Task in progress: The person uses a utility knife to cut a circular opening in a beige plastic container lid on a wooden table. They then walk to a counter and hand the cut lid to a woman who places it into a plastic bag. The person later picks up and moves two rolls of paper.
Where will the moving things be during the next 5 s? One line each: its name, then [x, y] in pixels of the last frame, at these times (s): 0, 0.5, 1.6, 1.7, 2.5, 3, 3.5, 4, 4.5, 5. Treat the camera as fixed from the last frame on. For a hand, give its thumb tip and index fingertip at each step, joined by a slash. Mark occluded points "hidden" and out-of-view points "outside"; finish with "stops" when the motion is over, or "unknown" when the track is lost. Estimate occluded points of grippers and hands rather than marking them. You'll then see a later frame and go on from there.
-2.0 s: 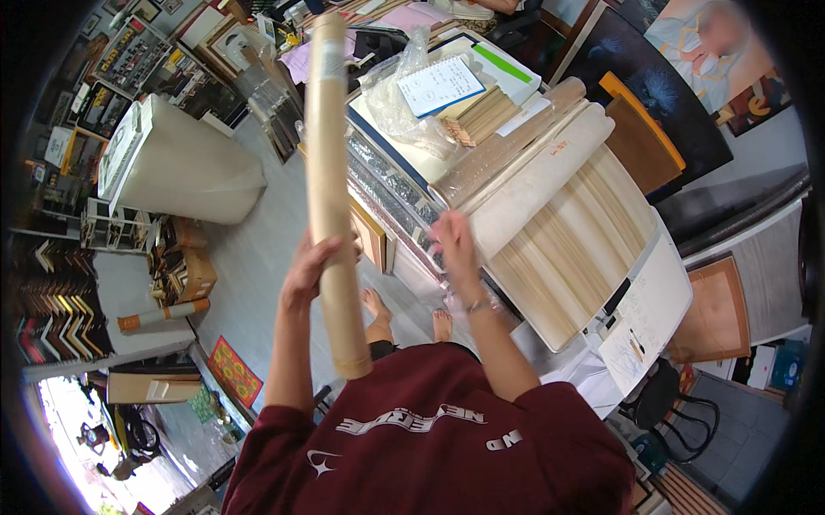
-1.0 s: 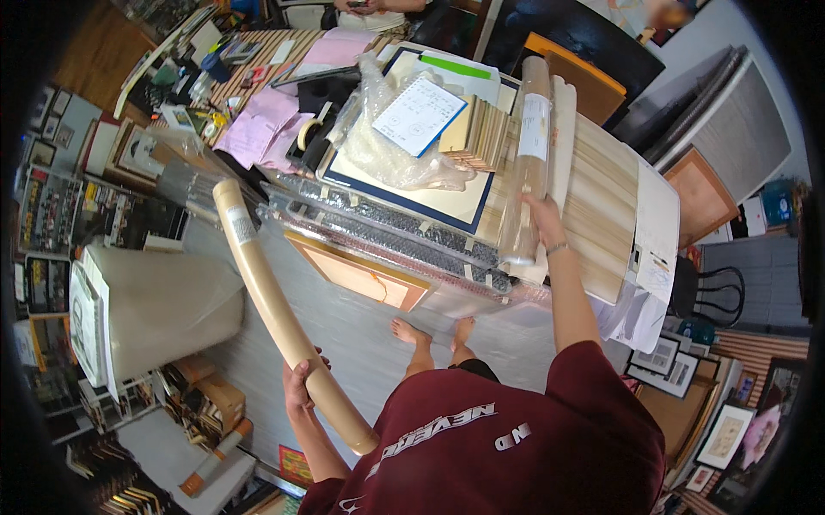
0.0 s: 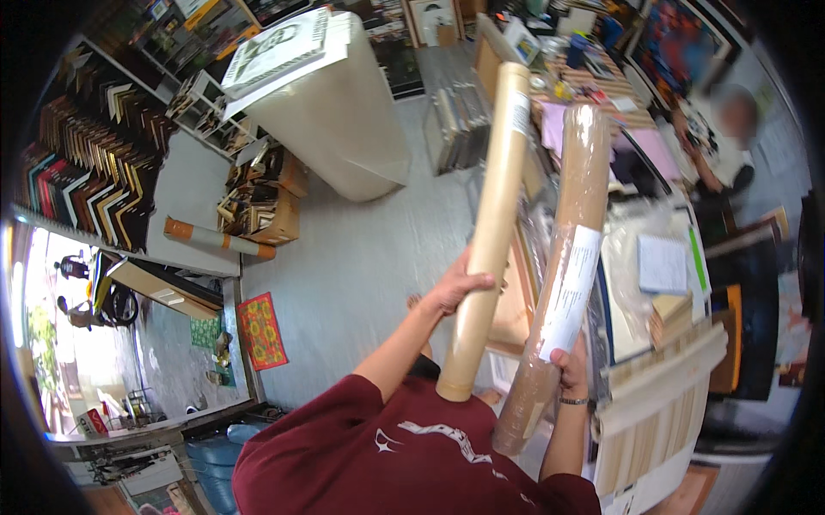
plain tan cardboard tube: [494, 232] [413, 132] [411, 15] [410, 12] [430, 4] outside outside outside outside outside
plastic-wrapped brown tube with white label: [567, 281] [465, 130] [462, 29] [461, 22] outside outside outside outside outside outside
left hand: [494, 276]/[494, 241] [431, 159]/[429, 155] [420, 18]/[417, 26] [418, 14]/[415, 21] [436, 10]/[428, 18] outside outside outside outside outside
right hand: [556, 354]/[559, 315] [483, 189]/[499, 175] [469, 72]/[487, 63] [466, 64]/[485, 57] [447, 3]/[465, 7] outside outside outside outside [551, 2]/[556, 8]

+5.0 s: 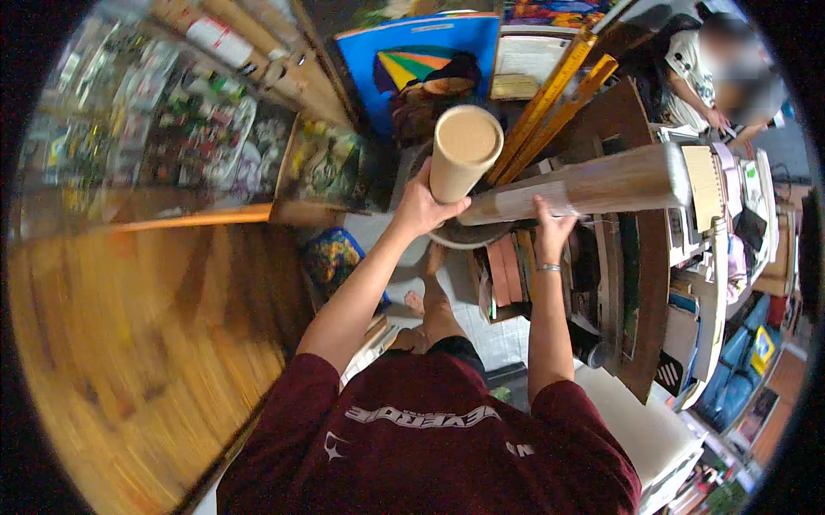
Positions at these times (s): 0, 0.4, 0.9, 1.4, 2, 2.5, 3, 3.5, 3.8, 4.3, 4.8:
plain tan cardboard tube: [454, 171] [466, 175] [479, 177] [474, 177] [474, 177] [474, 177] [474, 177] hidden hidden hidden hidden
plastic-wrapped brown tube with white label: [565, 193] [523, 166] [512, 185] [507, 187] [510, 208] [510, 208] [510, 208] hidden hidden hidden hidden
left hand: [465, 206]/[449, 165] [467, 198]/[464, 176] [474, 199]/[461, 189] [452, 213]/[444, 205] [344, 282]/[335, 275] [440, 302]/[431, 290] [541, 391]/[543, 384] [598, 403]/[595, 398] [608, 378]/[603, 372] [645, 372]/[641, 365] [665, 355]/[658, 350]
right hand: [534, 198]/[557, 193] [482, 195]/[502, 184] [471, 208]/[478, 205] [470, 204]/[487, 201] [424, 360]/[428, 364] [470, 393]/[471, 392] [615, 402]/[614, 399] [582, 433]/[575, 432] [565, 430]/[559, 427] [558, 424]/[555, 421] [570, 410]/[563, 407]

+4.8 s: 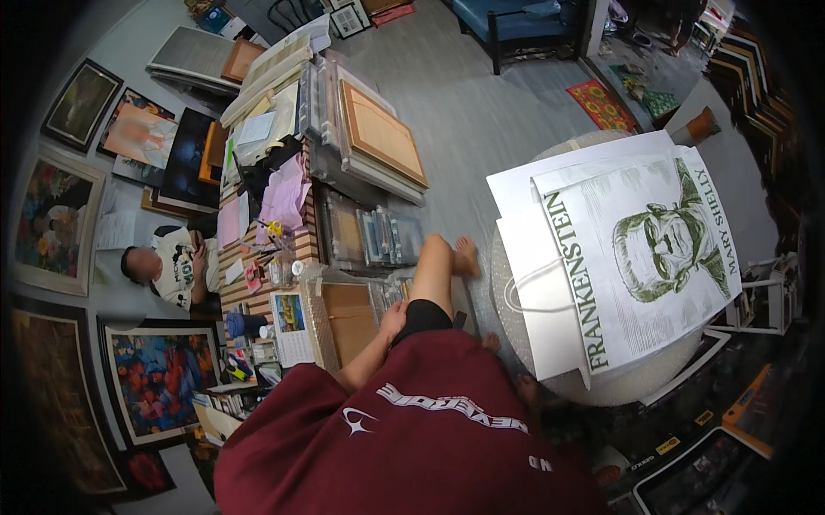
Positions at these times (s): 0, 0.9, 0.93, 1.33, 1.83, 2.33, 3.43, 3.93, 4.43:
left hand: [402, 299]/[404, 301] [421, 161]/[419, 166] [414, 169]/[412, 174] [389, 190]/[386, 200] [421, 124]/[421, 133] [394, 113]/[396, 118] [399, 65]/[400, 70] [379, 49]/[384, 53] [401, 81]/[407, 85]
right hand: [516, 375]/[514, 379] [467, 243]/[471, 251] [463, 233]/[468, 240] [498, 185]/[500, 188] [512, 68]/[514, 73] [505, 54]/[509, 59] [422, 21]/[426, 23] [391, 27]/[393, 30] [373, 33]/[370, 37]

